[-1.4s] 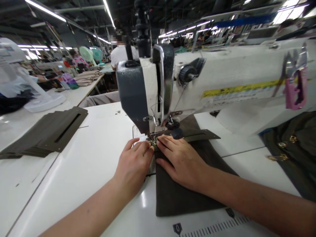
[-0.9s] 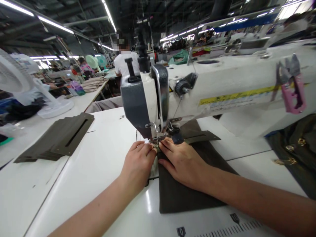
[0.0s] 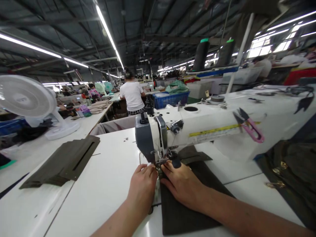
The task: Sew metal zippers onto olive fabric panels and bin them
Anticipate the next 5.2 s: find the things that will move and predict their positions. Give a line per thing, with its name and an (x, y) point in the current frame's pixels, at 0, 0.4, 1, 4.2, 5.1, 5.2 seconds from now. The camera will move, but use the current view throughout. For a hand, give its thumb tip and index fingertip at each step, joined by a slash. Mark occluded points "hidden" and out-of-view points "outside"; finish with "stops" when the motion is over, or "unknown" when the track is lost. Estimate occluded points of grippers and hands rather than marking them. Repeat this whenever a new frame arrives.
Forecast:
olive fabric panel with metal zipper: (193, 191) (183, 197) (169, 223) (194, 212) (197, 219) (194, 217)
left hand: (156, 173)/(159, 174) (153, 192)/(162, 191) (164, 200)/(170, 199) (157, 210)/(168, 194) (156, 203)/(164, 191) (156, 197)/(160, 180)
right hand: (164, 177)/(160, 170) (201, 183)/(194, 185) (198, 236)/outside (183, 168)/(180, 163) (183, 168)/(180, 166) (173, 182)/(166, 172)

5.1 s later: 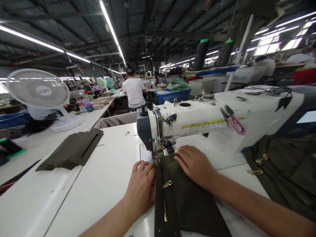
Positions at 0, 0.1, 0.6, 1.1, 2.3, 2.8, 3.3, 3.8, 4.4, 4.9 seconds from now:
olive fabric panel with metal zipper: (185, 196) (182, 194) (186, 197) (188, 193) (183, 181) (180, 168) (176, 161) (174, 162) (174, 162) (176, 160)
left hand: (152, 184)/(159, 175) (152, 179)/(156, 166) (157, 177)/(162, 172) (157, 177)/(163, 172) (155, 191)/(165, 186) (154, 177)/(163, 173) (154, 167)/(159, 166) (152, 179)/(160, 166) (153, 180)/(161, 166) (157, 180)/(163, 174)
right hand: (176, 157)/(174, 155) (167, 168)/(161, 160) (167, 170)/(161, 160) (168, 169)/(160, 160) (178, 207)/(163, 200) (171, 188)/(161, 185) (166, 177)/(159, 174) (162, 154)/(163, 158) (162, 152)/(163, 155) (166, 184)/(159, 172)

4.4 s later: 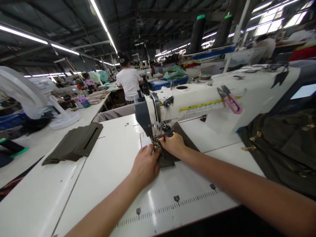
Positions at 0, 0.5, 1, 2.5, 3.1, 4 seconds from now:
olive fabric panel with metal zipper: (174, 146) (176, 144) (176, 138) (171, 135) stops
left hand: (155, 163)/(162, 150) (158, 163)/(164, 157) (156, 153)/(161, 151) (152, 151)/(159, 152) stops
right hand: (162, 138)/(163, 141) (167, 166)/(160, 156) (165, 155)/(158, 149) (162, 148)/(159, 147) stops

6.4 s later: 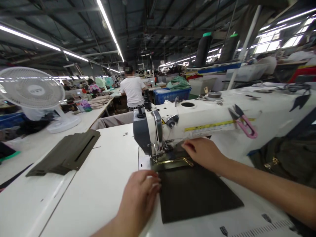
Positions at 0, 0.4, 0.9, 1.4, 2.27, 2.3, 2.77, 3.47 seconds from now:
olive fabric panel with metal zipper: (193, 183) (188, 181) (187, 177) (185, 175) (187, 178) (187, 177) (198, 188) outside
left hand: (156, 185)/(162, 181) (153, 171)/(158, 170) (154, 169)/(157, 170) (152, 167)/(156, 170) (151, 168)/(156, 170) (151, 168)/(156, 170) (160, 188)/(153, 167) outside/(128, 227)
right hand: (179, 147)/(181, 149) (163, 170)/(158, 164) (163, 168)/(159, 167) (162, 165)/(159, 167) (162, 165)/(158, 165) (162, 165)/(158, 165) (164, 189)/(171, 160) outside/(177, 224)

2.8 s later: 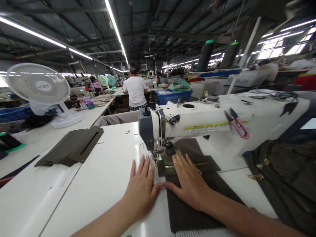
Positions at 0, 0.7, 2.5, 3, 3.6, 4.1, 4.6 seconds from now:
olive fabric panel with metal zipper: (195, 183) outside hidden hidden hidden hidden hidden
left hand: (160, 181)/(154, 162) outside/(132, 212) unknown
right hand: (164, 182)/(171, 157) outside/(175, 211) outside outside outside (186, 207)/(188, 209) unknown

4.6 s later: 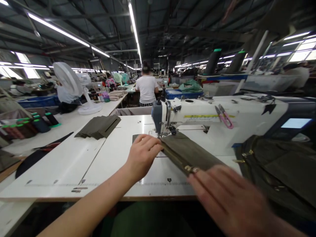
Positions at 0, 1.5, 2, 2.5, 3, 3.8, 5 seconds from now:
olive fabric panel with metal zipper: (193, 161) (184, 165) (182, 170) (182, 170) (182, 170) (186, 174) (184, 164)
olive slotted fabric strip: (136, 139) (136, 139) (136, 139) (148, 159) (147, 167) (171, 162) (179, 148)
left hand: (161, 147)/(163, 148) (173, 192)/(164, 150) (153, 194)/(153, 170) (143, 198)/(147, 165) (138, 157)/(146, 155) (157, 158)/(163, 156) (157, 161)/(162, 152)
right hand: (205, 191)/(185, 184) (170, 164)/(167, 149) (170, 163)/(166, 153) (169, 164)/(167, 149) (170, 163)/(166, 150) (171, 159)/(165, 148) (167, 158)/(164, 147)

